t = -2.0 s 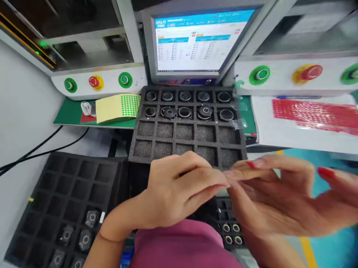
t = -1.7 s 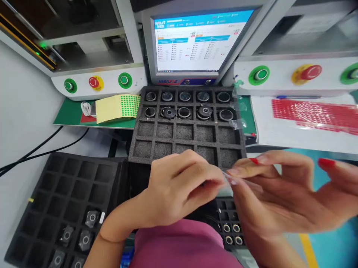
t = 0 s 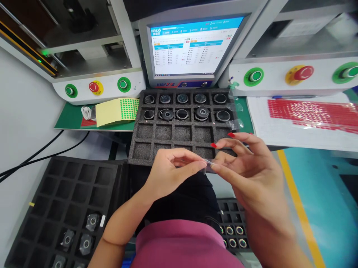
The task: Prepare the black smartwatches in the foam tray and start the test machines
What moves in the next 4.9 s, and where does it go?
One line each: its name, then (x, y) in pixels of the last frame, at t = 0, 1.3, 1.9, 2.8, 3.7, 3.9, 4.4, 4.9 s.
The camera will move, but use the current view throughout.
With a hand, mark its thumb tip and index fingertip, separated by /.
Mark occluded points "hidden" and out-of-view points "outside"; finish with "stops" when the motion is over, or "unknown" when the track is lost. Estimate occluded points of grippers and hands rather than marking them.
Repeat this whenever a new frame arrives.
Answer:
black smartwatch: (202, 113) (202, 113) (201, 112) (193, 152) (204, 162) stops
clear plastic film strip: (208, 164) (242, 140) (245, 144) stops
small red sticker: (214, 145) (253, 128) (291, 132) (220, 166) hidden hidden hidden hidden
small red sticker: (231, 136) (264, 119) (315, 129) (242, 156) (225, 162) (225, 163) (223, 161) (219, 159)
left hand: (208, 164)/(205, 169) (234, 158)/(245, 150) (203, 111)/(202, 109) (199, 154)/(202, 146) (200, 176)/(206, 147) (200, 176)/(205, 145) (199, 174)/(205, 143) (199, 173)/(199, 146)
right hand: (212, 165)/(233, 138) (239, 138)/(257, 120) (289, 131)/(312, 133) (217, 164)/(239, 158) (204, 168)/(223, 164) (202, 167)/(221, 167) (201, 164)/(220, 164) (197, 163)/(216, 163)

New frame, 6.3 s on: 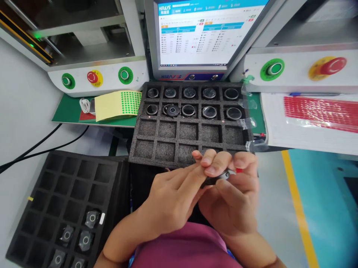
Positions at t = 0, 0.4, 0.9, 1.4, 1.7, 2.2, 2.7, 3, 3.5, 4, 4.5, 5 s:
black smartwatch: (219, 176) (215, 182) (214, 182) (227, 187) (231, 190) (227, 178) (211, 121) (209, 115) (207, 118) stops
black smartwatch: (172, 110) (172, 110) (172, 110) (172, 110) (172, 110) (172, 110) (172, 110) (172, 110) (169, 109) (193, 122) (212, 160) (220, 165)
small red sticker: hidden hidden (214, 187) (220, 185) (224, 184) (230, 183) hidden hidden hidden hidden (213, 108) (213, 108)
small red sticker: (239, 170) (239, 184) (244, 178) (246, 176) (256, 190) (257, 181) (271, 141) hidden hidden hidden hidden hidden
left hand: (206, 185)/(216, 171) (202, 188)/(209, 172) (207, 191)/(210, 174) (210, 196)/(221, 179) (207, 193)/(222, 174) (212, 184)/(217, 169) (205, 121)/(204, 120) (199, 114)/(200, 113) (172, 110)/(164, 110) (202, 126)/(189, 119) (213, 168)/(221, 148) (223, 192)/(224, 147)
right hand: (204, 178)/(239, 174) (199, 181)/(232, 185) (211, 186)/(244, 180) (221, 188)/(245, 179) (216, 187)/(251, 190) (217, 180)/(250, 180) (271, 143)/(266, 142) (270, 145)/(256, 149) (254, 148)/(245, 150) (257, 159)/(252, 164) (223, 175)/(230, 181) (228, 180)/(232, 193)

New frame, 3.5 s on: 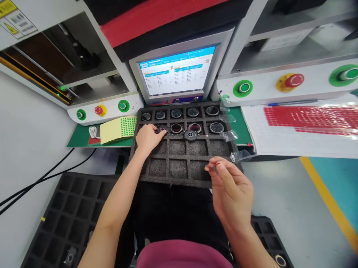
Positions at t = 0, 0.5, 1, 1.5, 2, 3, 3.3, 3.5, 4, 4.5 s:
black smartwatch: (160, 130) (171, 143) (179, 174) (184, 178) (188, 181) (185, 182) (185, 184) (187, 187) (191, 193) (191, 195)
small red sticker: hidden hidden hidden hidden hidden hidden (181, 186) (190, 186) (194, 193) (192, 193)
left hand: (163, 131)/(157, 131) (178, 146)/(169, 140) (178, 181)/(187, 164) (185, 201)/(183, 164) (190, 203)/(186, 165) (184, 202)/(186, 165) (173, 188)/(196, 178) (189, 196)/(198, 186) (193, 203)/(196, 201) (186, 201)/(193, 189)
right hand: (217, 163)/(215, 164) (214, 171)/(213, 176) (186, 186)/(188, 191) (186, 190)/(193, 201) (188, 189)/(195, 201) (181, 191)/(195, 191) (194, 191)/(186, 171) (189, 185)/(177, 182) (191, 192)/(178, 188) (191, 193)/(184, 196)

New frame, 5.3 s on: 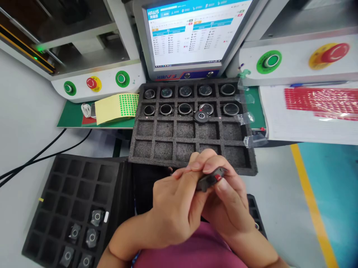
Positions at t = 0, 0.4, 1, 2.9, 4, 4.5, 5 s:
black smartwatch: (210, 179) (222, 184) (217, 183) (229, 165) (243, 212) (246, 189) (172, 128)
small red sticker: (218, 178) (236, 179) hidden hidden hidden hidden (171, 122)
left hand: (204, 184)/(207, 174) (212, 190)/(214, 171) (212, 189)/(213, 171) unknown
right hand: (218, 178)/(208, 175) (243, 183)/(222, 179) (239, 178)/(228, 176) (239, 162)/(229, 159) (246, 198)/(232, 203) (240, 177)/(226, 181) (201, 122)/(202, 106)

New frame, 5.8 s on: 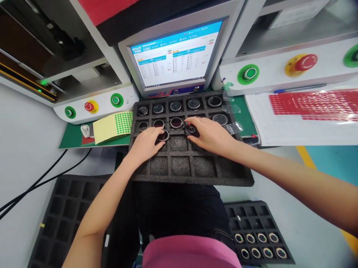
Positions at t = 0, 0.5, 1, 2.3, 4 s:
black smartwatch: (192, 130) (195, 114) (188, 111) stops
black smartwatch: (163, 136) (163, 123) (166, 114) stops
left hand: (162, 141)/(164, 133) (165, 130)/(165, 121) (167, 121)/(170, 110) (213, 242)/(186, 246) (165, 262)/(150, 208)
right hand: (189, 137)/(183, 124) (190, 111)/(196, 116) (181, 108)/(182, 107) unknown

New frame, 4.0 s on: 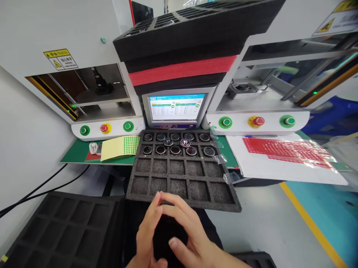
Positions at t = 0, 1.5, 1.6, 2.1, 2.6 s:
black smartwatch: hidden (251, 84) (252, 85) (252, 86) (245, 101)
right hand: (167, 247)/(154, 213) (259, 76)/(259, 80) (257, 69)/(255, 77) (246, 73)/(243, 82) (240, 100)/(243, 101)

